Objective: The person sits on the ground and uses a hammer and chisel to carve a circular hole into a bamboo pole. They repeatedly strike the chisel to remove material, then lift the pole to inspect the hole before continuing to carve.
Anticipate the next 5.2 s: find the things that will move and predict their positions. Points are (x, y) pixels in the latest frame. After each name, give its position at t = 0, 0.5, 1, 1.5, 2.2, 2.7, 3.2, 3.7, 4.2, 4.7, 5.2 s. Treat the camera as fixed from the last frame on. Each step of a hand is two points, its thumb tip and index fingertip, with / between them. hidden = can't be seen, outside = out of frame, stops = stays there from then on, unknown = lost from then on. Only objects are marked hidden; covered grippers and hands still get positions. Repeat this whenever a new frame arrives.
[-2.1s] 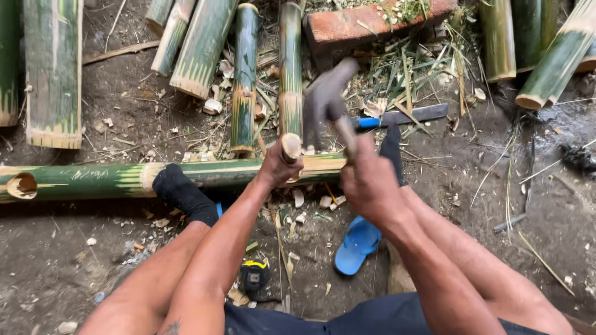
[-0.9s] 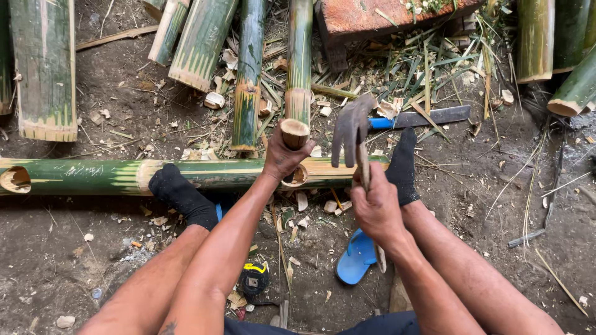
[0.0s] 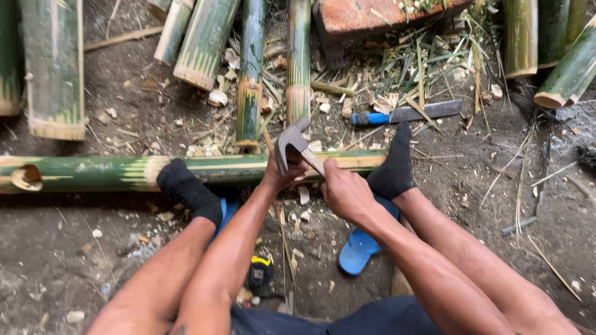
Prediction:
claw hammer with wooden handle: (309, 156) (314, 167) (321, 162) (353, 157) (296, 163) (336, 166) (326, 193) (384, 208) (353, 208) (363, 210) (343, 191)
chisel with round wooden handle: (292, 162) (298, 172) (295, 159) (304, 140) (286, 172) (289, 160) (299, 183) (313, 193) (359, 181) (315, 193) (310, 179)
left hand: (311, 164)/(303, 142) (308, 176)/(303, 155) (312, 175)/(307, 149) (327, 147)/(319, 132) (308, 162)/(296, 149) (306, 157)/(297, 152) (317, 187)/(310, 171) (328, 207)/(320, 189) (371, 187)/(371, 177) (325, 214)/(331, 192) (332, 200)/(323, 175)
right hand: (322, 184)/(328, 165) (322, 182)/(329, 167) (330, 194)/(338, 182) (352, 179)/(357, 173) (317, 168)/(318, 153) (346, 193)/(352, 181) (341, 211)/(342, 200) (373, 212)/(378, 208) (355, 219)/(356, 206) (358, 223)/(365, 219) (343, 202)/(354, 205)

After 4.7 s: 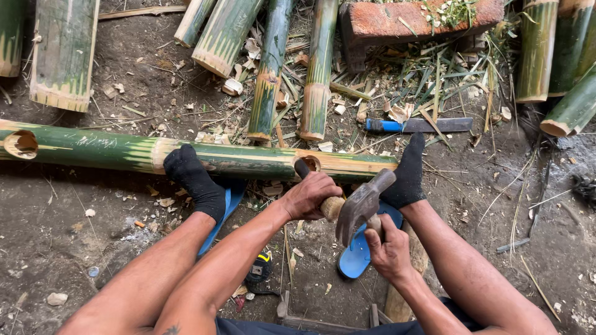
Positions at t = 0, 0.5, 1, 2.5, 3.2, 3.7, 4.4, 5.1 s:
claw hammer with wooden handle: (371, 217) (351, 196) (349, 158) (373, 184) (382, 187) (332, 152) (405, 108) (332, 155)
chisel with round wooden handle: (321, 194) (319, 179) (313, 158) (317, 142) (298, 147) (303, 154) (306, 139) (307, 159)
left hand: (328, 216)/(339, 195) (338, 203)/(334, 177) (330, 177)/(325, 155) (333, 145)/(329, 130) (309, 156)/(312, 144) (317, 162)/(325, 139) (314, 155)/(314, 132) (318, 156)/(315, 134)
right hand: (366, 229)/(371, 225) (352, 207)/(360, 211) (356, 173)/(356, 179) (375, 197)/(375, 207) (382, 202)/(380, 214) (336, 162)/(345, 168) (403, 143)/(393, 147) (336, 163)/(342, 168)

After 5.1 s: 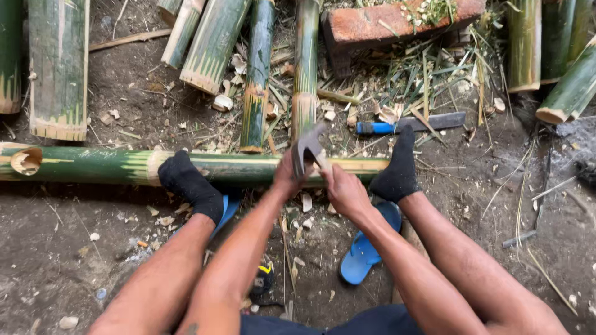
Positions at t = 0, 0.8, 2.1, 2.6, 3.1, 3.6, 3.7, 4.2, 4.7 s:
claw hammer with wooden handle: (320, 161) (378, 170) (343, 258) (355, 209) (371, 226) (362, 247) (341, 201) (353, 181) (386, 194)
chisel with round wooden handle: (298, 167) (284, 107) (318, 211) (320, 192) (323, 215) (324, 193) (312, 189) (319, 189) (334, 195)
left hand: (309, 164)/(304, 143) (310, 121)/(292, 97) (315, 219)/(329, 207) (328, 209)/(338, 198) (327, 219)/(342, 211) (322, 207)/(336, 187) (323, 196)/(335, 182) (338, 202)/(340, 202) (344, 215)/(356, 200)
right hand: (325, 169)/(332, 174) (378, 184)/(383, 195) (335, 261)/(348, 256) (361, 222)/(372, 224) (373, 243)/(385, 242) (345, 243)/(359, 247) (347, 218)/(363, 217) (357, 198)/(362, 204) (385, 209)/(390, 218)

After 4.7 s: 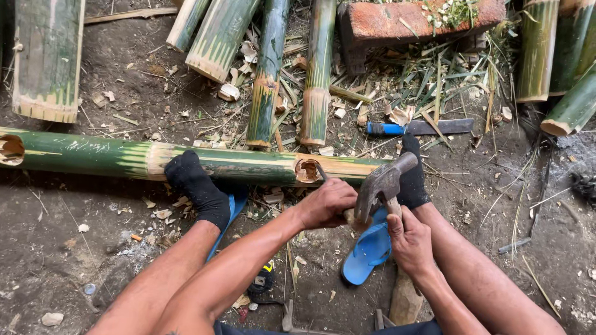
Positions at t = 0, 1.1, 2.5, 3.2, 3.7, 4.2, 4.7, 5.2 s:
claw hammer with wooden handle: (391, 200) (392, 214) (373, 194) (319, 181) (354, 136) (317, 140) (358, 158) (368, 169)
chisel with round wooden handle: (337, 197) (331, 175) (260, 149) (284, 171) (286, 139) (288, 146) (281, 150) (270, 129)
left hand: (345, 218)/(360, 204) (330, 193)/(343, 170) (280, 153)/(272, 142) (312, 178)/(307, 158) (308, 149)/(304, 131) (307, 154)/(301, 134) (306, 160)/(290, 146) (294, 131)/(284, 119)
right hand: (389, 216)/(393, 224) (381, 216)/(383, 224) (371, 210)/(375, 219) (322, 194)/(340, 192) (348, 154)/(349, 152) (325, 148)/(335, 150) (363, 177)/(363, 191) (371, 185)/(367, 202)

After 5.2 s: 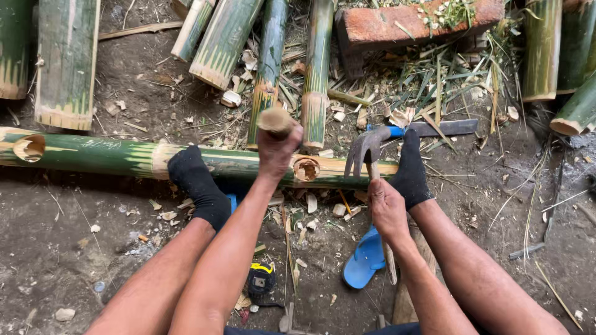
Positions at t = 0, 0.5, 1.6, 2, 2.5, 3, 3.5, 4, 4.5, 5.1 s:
claw hammer with wooden handle: (372, 166) (376, 168) (334, 132) (369, 154) (370, 159) (368, 161) (359, 154) (360, 156) (356, 158) (323, 151)
chisel with round wooden handle: (277, 128) (295, 133) (309, 145) (301, 130) (285, 135) (288, 133) (287, 131) (287, 131) (289, 132) (297, 155)
left hand: (299, 130)/(290, 119) (314, 135)/(301, 121) (327, 154)/(321, 142) (318, 138)/(307, 123) (300, 142)/(295, 126) (304, 141)/(299, 123) (300, 138)/(295, 121) (302, 138)/(298, 123) (304, 139)/(299, 123) (314, 154)/(314, 133)
right hand: (374, 180)/(372, 198) (379, 184)/(375, 202) (338, 144)/(348, 152) (369, 168)/(373, 180) (371, 174)/(370, 188) (370, 177)/(368, 190) (362, 174)/(365, 183) (362, 176)/(366, 187) (358, 177)/(364, 186) (328, 166)/(340, 161)

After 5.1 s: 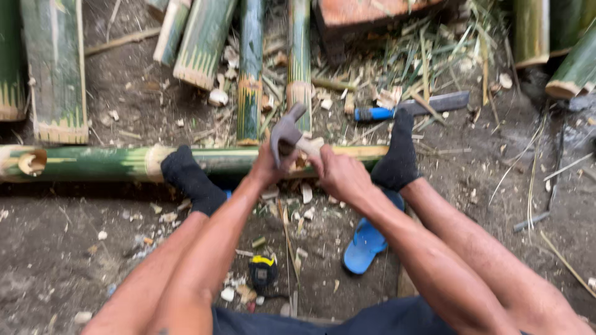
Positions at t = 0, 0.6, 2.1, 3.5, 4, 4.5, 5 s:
claw hammer with wooden handle: (304, 144) (357, 116) (354, 122) (306, 158) (358, 143) (284, 165) (340, 138)
chisel with round wooden handle: (281, 152) (287, 125) (317, 188) (291, 170) (305, 158) (273, 175) (273, 161)
left hand: (299, 148)/(296, 127) (305, 131)/(293, 113) (336, 198)/(342, 193) (300, 157)/(288, 138) (322, 165)/(308, 143) (288, 168)/(285, 163) (289, 156)/(284, 149)
right hand: (309, 159)/(322, 153) (360, 141)/(361, 143) (356, 131)/(358, 148) (310, 168)/(324, 170) (357, 158)/(362, 168) (293, 180)/(311, 174) (343, 159)/(354, 164)

